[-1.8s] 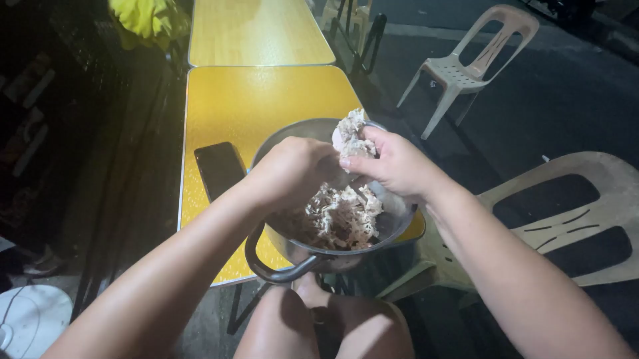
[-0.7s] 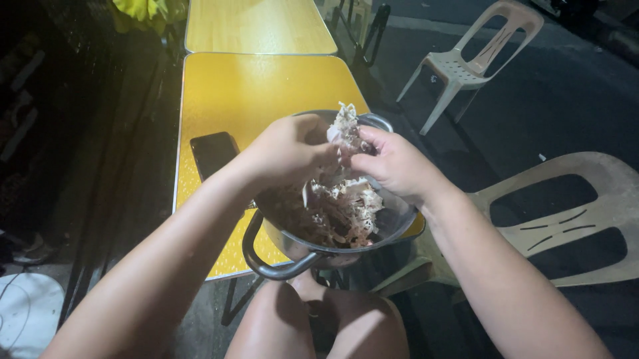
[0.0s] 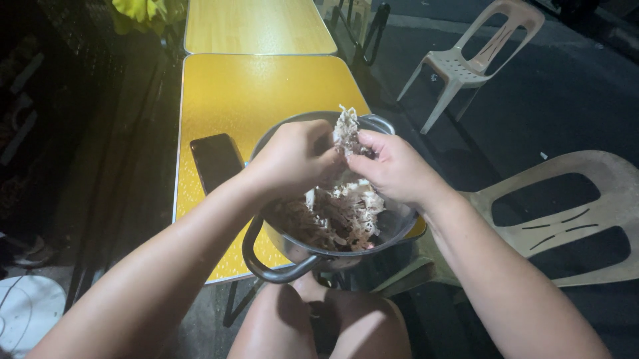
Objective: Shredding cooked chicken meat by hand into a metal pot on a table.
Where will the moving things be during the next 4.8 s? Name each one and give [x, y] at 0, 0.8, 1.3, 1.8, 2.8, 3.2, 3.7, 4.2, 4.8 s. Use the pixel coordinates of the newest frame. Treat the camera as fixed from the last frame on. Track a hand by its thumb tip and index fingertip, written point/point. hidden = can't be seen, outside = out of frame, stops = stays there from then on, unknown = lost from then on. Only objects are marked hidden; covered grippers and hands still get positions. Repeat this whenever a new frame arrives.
chunk of cooked chicken: [347, 136] [359, 127] [357, 126] [357, 124] [348, 123] [350, 136] [346, 141] [342, 142] [347, 128]
left hand: [339, 152]/[331, 155] [330, 154]/[335, 152] [333, 160]/[335, 150] [337, 161]/[333, 150] [352, 139]/[352, 144] [345, 169]/[337, 144] [326, 152]/[335, 131] [326, 147]/[335, 142] [310, 116]/[314, 126]
right hand: [332, 161]/[349, 167] [344, 152]/[349, 135] [342, 153]/[343, 138] [353, 154]/[356, 147] [365, 145]/[351, 131] [345, 167]/[341, 110] [355, 148]/[348, 128] [355, 149]/[342, 132] [359, 139]/[354, 120]

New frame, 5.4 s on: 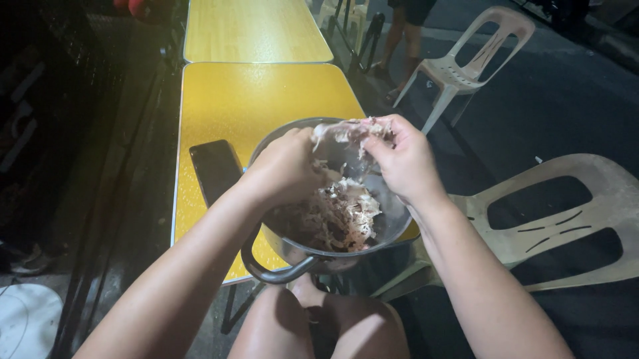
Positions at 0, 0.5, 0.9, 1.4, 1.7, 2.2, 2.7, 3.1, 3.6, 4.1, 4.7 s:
chunk of cooked chicken: [353, 133] [351, 141] [349, 149] [343, 134] [343, 147] [340, 153] [335, 145] [344, 138] hidden hidden hidden
left hand: [335, 179]/[323, 147] [346, 170]/[336, 149] [338, 171]/[340, 136] [333, 156]/[324, 124] [345, 172]/[343, 140] [326, 160]/[334, 144] [314, 137]/[320, 133] [309, 189]/[309, 183] [327, 253]/[336, 223] [331, 226]/[337, 220] [339, 231]/[339, 221]
right hand: [364, 141]/[362, 123] [360, 149]/[355, 134] [348, 148]/[345, 139] [369, 140]/[364, 123] [347, 149]/[342, 134] [336, 160]/[336, 147] [339, 166]/[344, 145] [356, 149]/[351, 131] [348, 139]/[333, 133] [346, 137]/[336, 122] [360, 117]/[353, 101]

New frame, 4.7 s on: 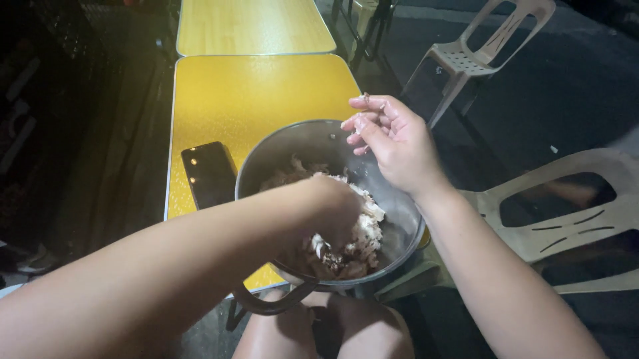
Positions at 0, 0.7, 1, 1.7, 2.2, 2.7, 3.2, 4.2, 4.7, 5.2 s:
clump of shredded chicken: hidden [329, 132] [327, 133] [300, 123] [318, 144] [316, 140] [318, 137] [321, 142] [324, 147] [328, 147]
left hand: [339, 243]/[339, 231] [321, 171]/[325, 128] [320, 161]/[316, 136] [315, 139]/[320, 115] [322, 161]/[325, 149] [315, 161]/[327, 146] [315, 167]/[326, 141] [327, 160]/[328, 135] [341, 176]/[329, 155] [338, 161]/[333, 164]
right hand: [359, 122]/[352, 103] [343, 153]/[338, 129] [342, 170]/[337, 141] [342, 198]/[334, 188] [329, 162]/[328, 147] [339, 157]/[336, 145] [343, 134]/[341, 149] [344, 152]/[332, 156] [331, 148]/[333, 146] [331, 156]/[330, 151]

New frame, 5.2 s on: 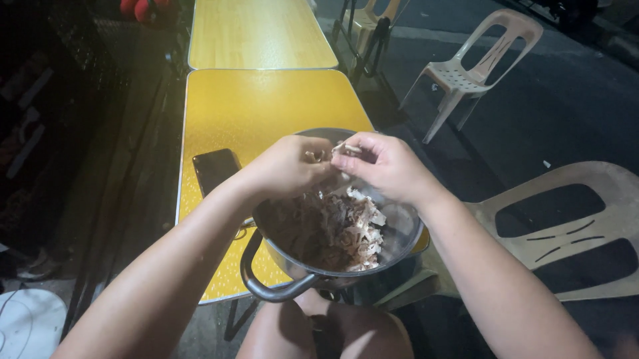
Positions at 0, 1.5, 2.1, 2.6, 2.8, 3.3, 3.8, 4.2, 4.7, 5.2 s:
pinkish piece of cooked chicken: hidden hidden hidden hidden hidden [346, 184] [347, 158] [348, 159] [356, 158] [375, 142]
left hand: [344, 166]/[339, 170] [329, 166]/[335, 150] [322, 158]/[336, 158] [326, 181]/[325, 179] [326, 209]/[322, 196] [337, 209]/[336, 195] [324, 177]/[325, 160] [330, 177]/[331, 159] [329, 179]/[334, 157] [337, 189]/[341, 165]
right hand: [338, 162]/[337, 157] [341, 150]/[348, 162] [341, 174]/[336, 167] [347, 233]/[344, 208] [359, 229]/[340, 191] [346, 199]/[339, 171] [341, 179]/[338, 154] [344, 180]/[339, 156] [343, 183]/[345, 165] [353, 158]/[357, 137]

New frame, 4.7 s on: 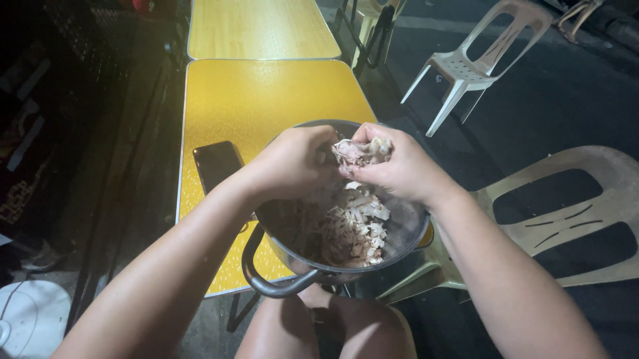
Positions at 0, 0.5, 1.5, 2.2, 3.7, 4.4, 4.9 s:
pinkish piece of cooked chicken: [360, 152] [380, 135] [349, 144] [353, 143] [354, 146] stops
left hand: [332, 173]/[338, 150] [340, 184]/[345, 159] [340, 162]/[338, 138] [336, 146]/[334, 138] [339, 163]/[341, 138] [337, 156]/[334, 146] [341, 158]/[338, 148]
right hand: [346, 177]/[349, 159] [357, 152]/[361, 130] [348, 163]/[339, 125] [344, 159]/[341, 141] [350, 171]/[336, 110] [344, 161]/[337, 138] [350, 157]/[342, 143]

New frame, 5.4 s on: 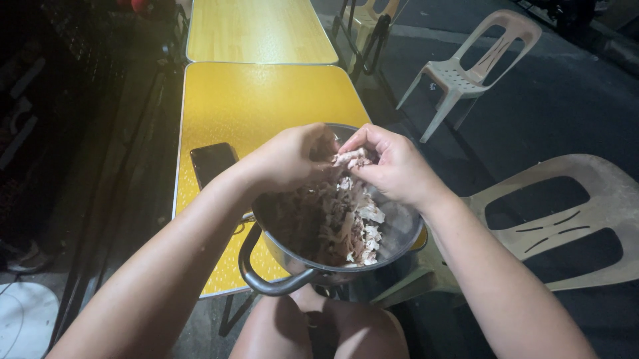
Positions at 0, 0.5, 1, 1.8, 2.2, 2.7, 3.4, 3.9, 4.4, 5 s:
handful of chicken meat: hidden hidden hidden hidden hidden [347, 172] [352, 157] [346, 152] [350, 149] [353, 152]
left hand: [334, 172]/[336, 154] [338, 160]/[340, 156] [339, 159]/[340, 135] [315, 160]/[331, 153] [323, 158]/[333, 148] [337, 216]/[343, 199] [328, 165]/[334, 151] [328, 137]/[330, 127] [336, 136]/[338, 128] [328, 138]/[328, 132]
right hand: [348, 168]/[343, 149] [354, 158]/[342, 148] [346, 184]/[331, 144] [350, 214]/[359, 199] [349, 208]/[351, 207] [349, 176]/[335, 166] [341, 174]/[333, 146] [350, 177]/[341, 154] [358, 176]/[347, 149] [363, 167]/[355, 136]

